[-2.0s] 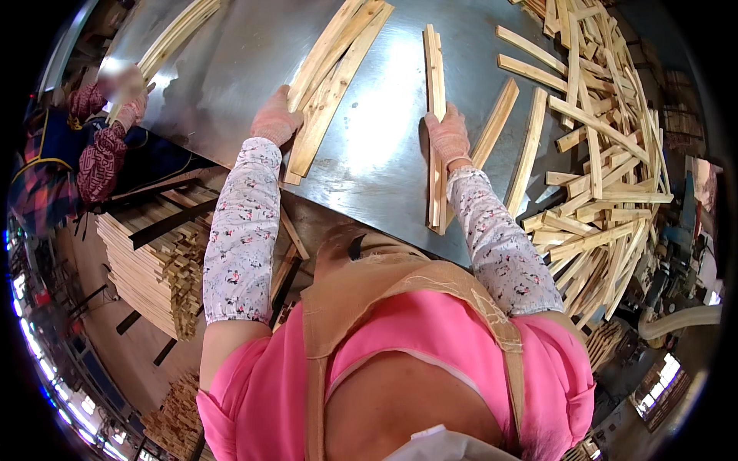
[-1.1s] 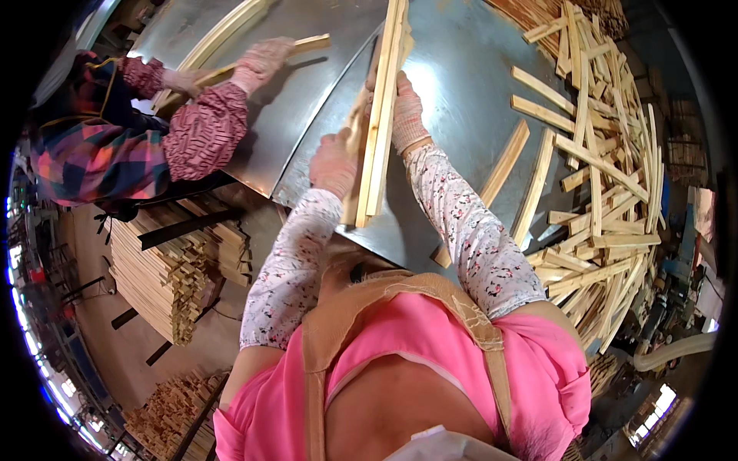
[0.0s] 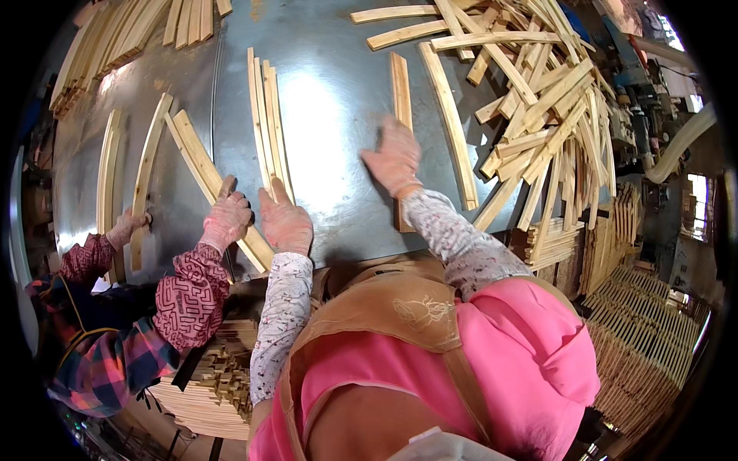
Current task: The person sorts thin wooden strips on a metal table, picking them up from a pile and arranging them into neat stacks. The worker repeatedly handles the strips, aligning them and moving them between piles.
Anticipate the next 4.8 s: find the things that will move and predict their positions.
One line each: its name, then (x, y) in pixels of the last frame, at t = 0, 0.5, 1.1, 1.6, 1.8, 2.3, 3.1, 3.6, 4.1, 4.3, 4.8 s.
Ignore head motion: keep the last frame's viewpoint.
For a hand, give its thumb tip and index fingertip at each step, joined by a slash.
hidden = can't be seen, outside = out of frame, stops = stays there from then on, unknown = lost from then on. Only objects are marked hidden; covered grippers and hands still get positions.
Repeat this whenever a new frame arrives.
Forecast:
bundle of curved wooden strips: (269, 133) (284, 141) (328, 149) (370, 165) (370, 165) (370, 165) hidden hidden hidden hidden hidden
reddish wooden strip: (401, 127) (556, 185) (552, 246) hidden hidden hidden hidden hidden hidden hidden hidden
pale curved wooden strip: (450, 121) (450, 121) (450, 121) (454, 123) (440, 144) (412, 133) (387, 137) (318, 154) (255, 127) (276, 148) (250, 182)
reddish wooden strip: hidden hidden hidden (506, 189) (521, 194) (526, 182) (370, 158) (328, 163) (302, 99) stops
knotted wooden strip: hidden hidden hidden (549, 135) (549, 135) (549, 135) (565, 130) (405, 151) (343, 111) (298, 138) (262, 173)
left hand: (295, 206)/(273, 182) (289, 203)/(265, 173) (322, 202)/(300, 179) (451, 161)/(425, 145) (436, 171)/(427, 161) (399, 176)/(398, 167) (399, 184)/(390, 170) (345, 180)/(340, 175) (281, 191)/(258, 189) (294, 183)/(281, 181) (297, 208)/(281, 200)
right hand: (369, 149)/(388, 120) (535, 213)/(545, 208) (539, 252)/(537, 255) (530, 253)/(528, 253) (521, 258)/(517, 254) (517, 195)/(525, 199) (534, 148)/(546, 148) (401, 170)/(399, 151) (357, 166)/(350, 142) (315, 189)/(317, 155) (281, 197)/(277, 195)

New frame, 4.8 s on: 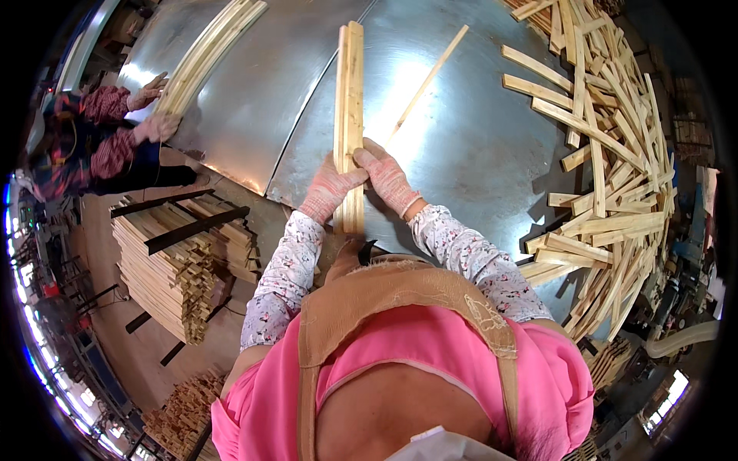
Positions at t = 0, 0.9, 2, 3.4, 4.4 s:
pale curved wooden strip: (343, 121) (335, 88) (320, 124) stops
reddish wooden strip: (424, 86) (497, 156) (540, 351) hidden hidden
knotted wooden strip: (356, 121) (343, 95) (325, 125) stops
pair of wooden strips: hidden hidden (557, 230) (463, 173) (335, 109)
long wooden strip: hidden hidden hidden (502, 210) (400, 139)
left hand: (365, 170)/(354, 154) (347, 183)/(329, 151) (536, 271)/(552, 249) (452, 214)/(463, 219) (344, 167)/(318, 149)
right hand: (360, 151)/(356, 147) (490, 198)/(502, 188) (550, 352)/(553, 351) (508, 198)/(500, 199) (380, 154)/(396, 140)

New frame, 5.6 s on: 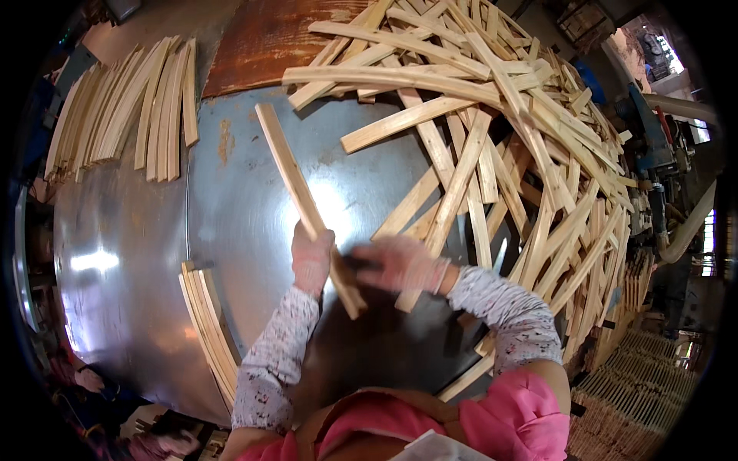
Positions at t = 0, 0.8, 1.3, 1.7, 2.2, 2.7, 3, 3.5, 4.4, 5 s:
long wooden strip: (306, 207) (257, 245) (269, 318) (282, 327) (236, 360) (251, 388) (251, 388) hidden hidden hidden
pair of pale wooden strips: hidden (327, 174) (292, 255) (292, 303) (251, 338) (245, 344) stops
curved wooden strip: hidden (356, 217) (356, 217) (356, 217) (328, 219) (210, 321) (162, 350) (172, 382) stops
curved wooden strip: hidden (376, 260) (376, 260) (376, 260) (376, 260) (376, 260) (376, 303) (603, 253) (390, 296) (272, 353)
pair of pale wooden strips: hidden hidden hidden outside outside outside outside (371, 354) (289, 422) (262, 385)
yellowish wooden strip: hidden (468, 304) (468, 304) (468, 304) (468, 304) (468, 304) (468, 304) (468, 304) (468, 304) (424, 298)
left hand: (326, 230)/(318, 223) (280, 269)/(277, 263) (280, 327)/(266, 314) (309, 350)/(279, 335) (281, 397)/(247, 388) (224, 390)/(192, 370) (200, 371)/(169, 359) (329, 299)/(321, 264) (302, 407)/(302, 392) (308, 414)/(293, 397)
right hand: (365, 264)/(362, 231) (396, 214)/(411, 188) (324, 324)/(327, 289) (317, 401)/(319, 375) (402, 254)/(386, 243) (366, 351)/(329, 339) (397, 323)/(380, 316) (594, 273)/(593, 256) (354, 308)/(360, 297) (427, 366)/(425, 345)

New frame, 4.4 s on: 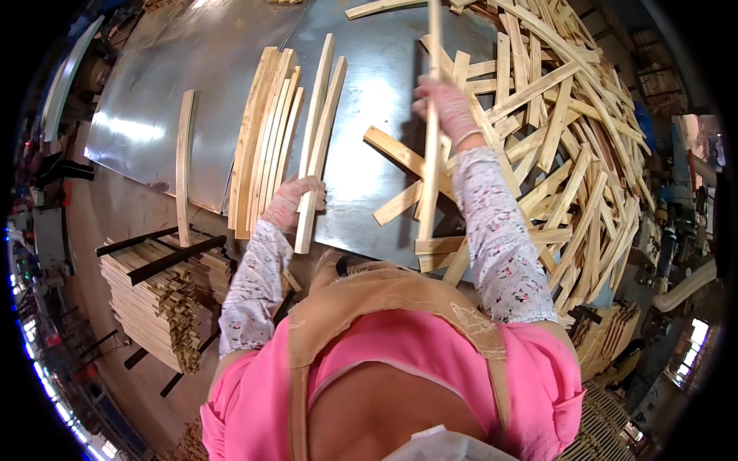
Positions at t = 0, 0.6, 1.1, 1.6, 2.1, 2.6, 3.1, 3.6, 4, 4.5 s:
curved wooden strip: (184, 164) (184, 164) (184, 164) (184, 164) (184, 164) (184, 164) (184, 164) (200, 126) stops
curved wooden strip: (432, 127) (306, 146) (304, 147) hidden hidden hidden hidden hidden hidden hidden
pair of pale wooden strips: (317, 138) (289, 149) (291, 141) (291, 141) (291, 141) hidden hidden hidden hidden hidden
yellowish wooden strip: (415, 161) (437, 178) (368, 138) (329, 112) (374, 92) (261, 66) (182, 152) (191, 124) (191, 126) (191, 130)
pale wooden strip: (458, 86) (458, 86) (446, 128) (310, 123) (307, 139) hidden hidden hidden hidden hidden
pale wooden strip: hidden (472, 117) (472, 117) (472, 117) (434, 79) (300, 164) (300, 164) (300, 164) hidden hidden
pale wooden strip: hidden hidden hidden hidden hidden (512, 78) (397, 120) (310, 157) stops
curved wooden strip: hidden (436, 158) (436, 158) (436, 158) (436, 158) (436, 158) (436, 158) (436, 162) (270, 124) hidden
left hand: (315, 180)/(319, 177) (303, 226)/(300, 198) (376, 182)/(375, 175) (305, 156)/(327, 164) (376, 135)/(374, 141) (259, 157)/(236, 147) (189, 200)/(182, 190) (190, 185)/(175, 166) (214, 141)/(192, 107) (207, 174)/(193, 169)
right hand: (416, 83)/(419, 90) (443, 200)/(448, 174) (428, 146)/(458, 132) (329, 168)/(331, 163) (419, 92)/(437, 80) (505, 100)/(534, 101) (383, 158)/(398, 136) (429, 171)/(453, 176) (343, 157)/(351, 145) (384, 162)/(394, 145)

